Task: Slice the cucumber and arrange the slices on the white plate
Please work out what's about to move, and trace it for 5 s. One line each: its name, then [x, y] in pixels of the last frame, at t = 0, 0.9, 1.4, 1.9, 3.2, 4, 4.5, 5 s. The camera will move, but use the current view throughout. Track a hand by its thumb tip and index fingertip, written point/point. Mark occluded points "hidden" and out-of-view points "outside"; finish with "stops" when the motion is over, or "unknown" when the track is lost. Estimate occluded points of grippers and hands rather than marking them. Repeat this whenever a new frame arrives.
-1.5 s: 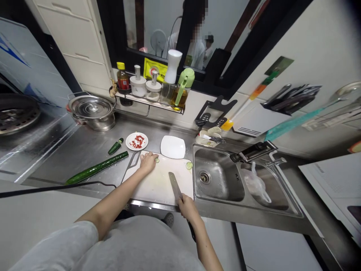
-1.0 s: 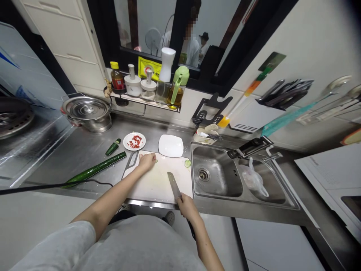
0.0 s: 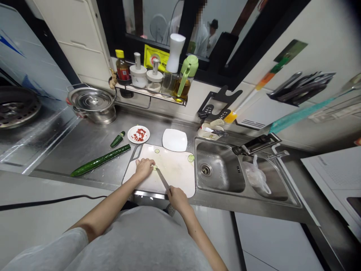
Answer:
kitchen knife with black handle: [167, 187] [165, 184] [165, 184] [164, 183] hidden [180, 185] [175, 183] [169, 182]
thin cucumber slice: [157, 151] [157, 151] [157, 151] [157, 151] [157, 151] [158, 151] [157, 163] [156, 163]
left hand: [151, 167]/[154, 166] [151, 167]/[155, 166] [151, 167]/[155, 166] [151, 167]/[155, 166] [148, 162]/[151, 161] [157, 153]/[158, 152] [156, 161]/[157, 160] [152, 162]/[155, 161]

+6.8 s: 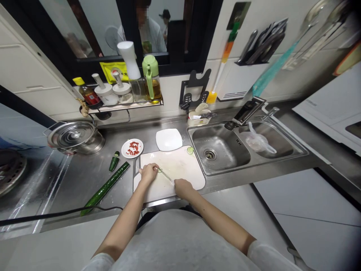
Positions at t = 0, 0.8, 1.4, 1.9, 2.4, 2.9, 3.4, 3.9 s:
kitchen knife with black handle: [172, 181] [175, 183] [186, 177] [192, 172] [191, 169] [190, 167] [191, 165] [191, 165]
thin cucumber slice: [160, 170] [160, 170] [160, 170] [148, 178] [149, 177] [147, 178] hidden hidden
left hand: [155, 169]/[158, 168] [156, 169]/[158, 168] [160, 169]/[160, 169] [144, 176]/[144, 175] [152, 177]/[151, 172] [148, 178]/[150, 177] [157, 162]/[157, 159] [159, 145]/[159, 143]
right hand: [177, 186]/[175, 186] [181, 189]/[178, 188] [189, 181]/[190, 183] [192, 168]/[192, 172] [192, 169]/[196, 163] [191, 168]/[195, 167] [189, 149]/[191, 147] [184, 139]/[184, 138]

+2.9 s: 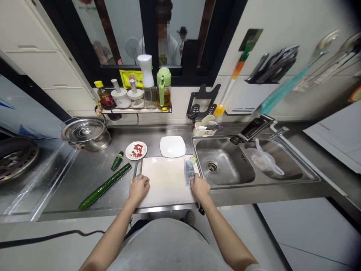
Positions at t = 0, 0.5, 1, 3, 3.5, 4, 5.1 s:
white square plate: [173, 147] [173, 147] [175, 148] [166, 181] stops
thin cucumber slice: [147, 182] hidden hidden [143, 183] [143, 183] [145, 183] [155, 176]
left hand: [147, 183]/[149, 182] [158, 168]/[158, 165] [162, 151]/[162, 149] [151, 187]/[151, 183] [153, 188]/[153, 182] [144, 185]/[143, 179] [155, 174]/[153, 169]
right hand: [192, 179]/[196, 178] [191, 159]/[193, 157] [187, 148]/[187, 147] [181, 182]/[181, 176] [184, 184]/[184, 178] [184, 184]/[187, 175] [165, 173]/[164, 174]

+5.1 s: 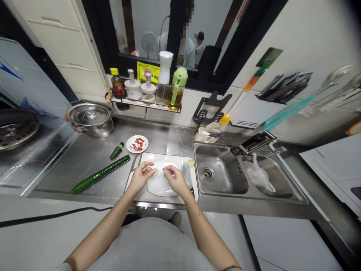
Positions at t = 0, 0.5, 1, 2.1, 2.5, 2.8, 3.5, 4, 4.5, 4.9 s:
thin cucumber slice: [155, 172] [160, 180] [162, 181] [163, 180] [162, 178] [164, 171] [166, 164] stops
left hand: [155, 170]/[153, 165] [160, 179]/[159, 175] [163, 179]/[162, 178] [161, 180]/[162, 177] [162, 175]/[162, 172] [164, 171]/[163, 166] [163, 165]/[166, 161] stops
right hand: [165, 170]/[164, 171] [162, 179]/[163, 181] [165, 178]/[164, 180] [164, 179]/[164, 181] [164, 176]/[166, 180] [164, 172]/[166, 176] [166, 167]/[167, 169] stops

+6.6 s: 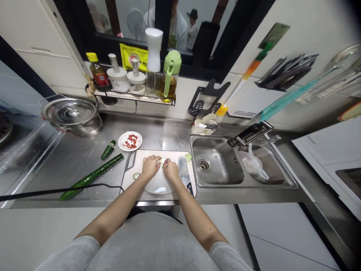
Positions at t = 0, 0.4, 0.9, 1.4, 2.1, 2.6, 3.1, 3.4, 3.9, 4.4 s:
thin cucumber slice: [136, 176] [136, 176] [136, 176] [138, 177] [139, 177] [153, 178] [155, 177] [157, 173] [157, 171] [157, 169]
left hand: [160, 162]/[161, 159] [158, 161]/[160, 158] [131, 173]/[132, 170] [138, 178]/[138, 175] [137, 177]/[140, 177] [153, 176]/[151, 173] [155, 176]/[155, 176] [157, 176]/[156, 173] [154, 170]/[157, 168] [154, 168]/[156, 168]
right hand: [165, 163]/[165, 163] [166, 165]/[166, 165] [179, 176]/[177, 176] [175, 178]/[173, 178] [171, 180]/[168, 183] [159, 181]/[156, 181] [155, 178]/[157, 182] [156, 174]/[158, 178] [157, 167]/[159, 172] [158, 167]/[159, 170]

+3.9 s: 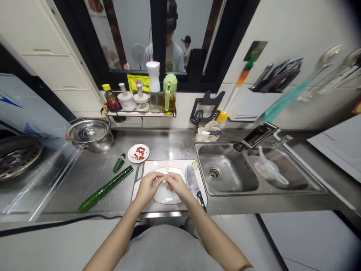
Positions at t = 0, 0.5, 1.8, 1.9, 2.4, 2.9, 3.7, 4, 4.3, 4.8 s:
thin cucumber slice: [164, 179] [164, 177] [169, 173] stops
left hand: [161, 178]/[164, 177] [161, 177]/[163, 177] [167, 175]/[166, 173] [166, 174]/[166, 172] [165, 172]/[166, 172] [166, 172]/[166, 172] [159, 172]/[160, 171] [146, 177]/[147, 176] [142, 184]/[143, 183] [144, 188]/[144, 186]
right hand: [164, 175]/[166, 180] [164, 175]/[166, 178] [172, 173]/[171, 173] [172, 171]/[171, 172] [171, 170]/[170, 171] [171, 170]/[172, 169] [172, 180]/[171, 179] [177, 184]/[176, 185] [181, 186]/[180, 187] [181, 191]/[179, 192]

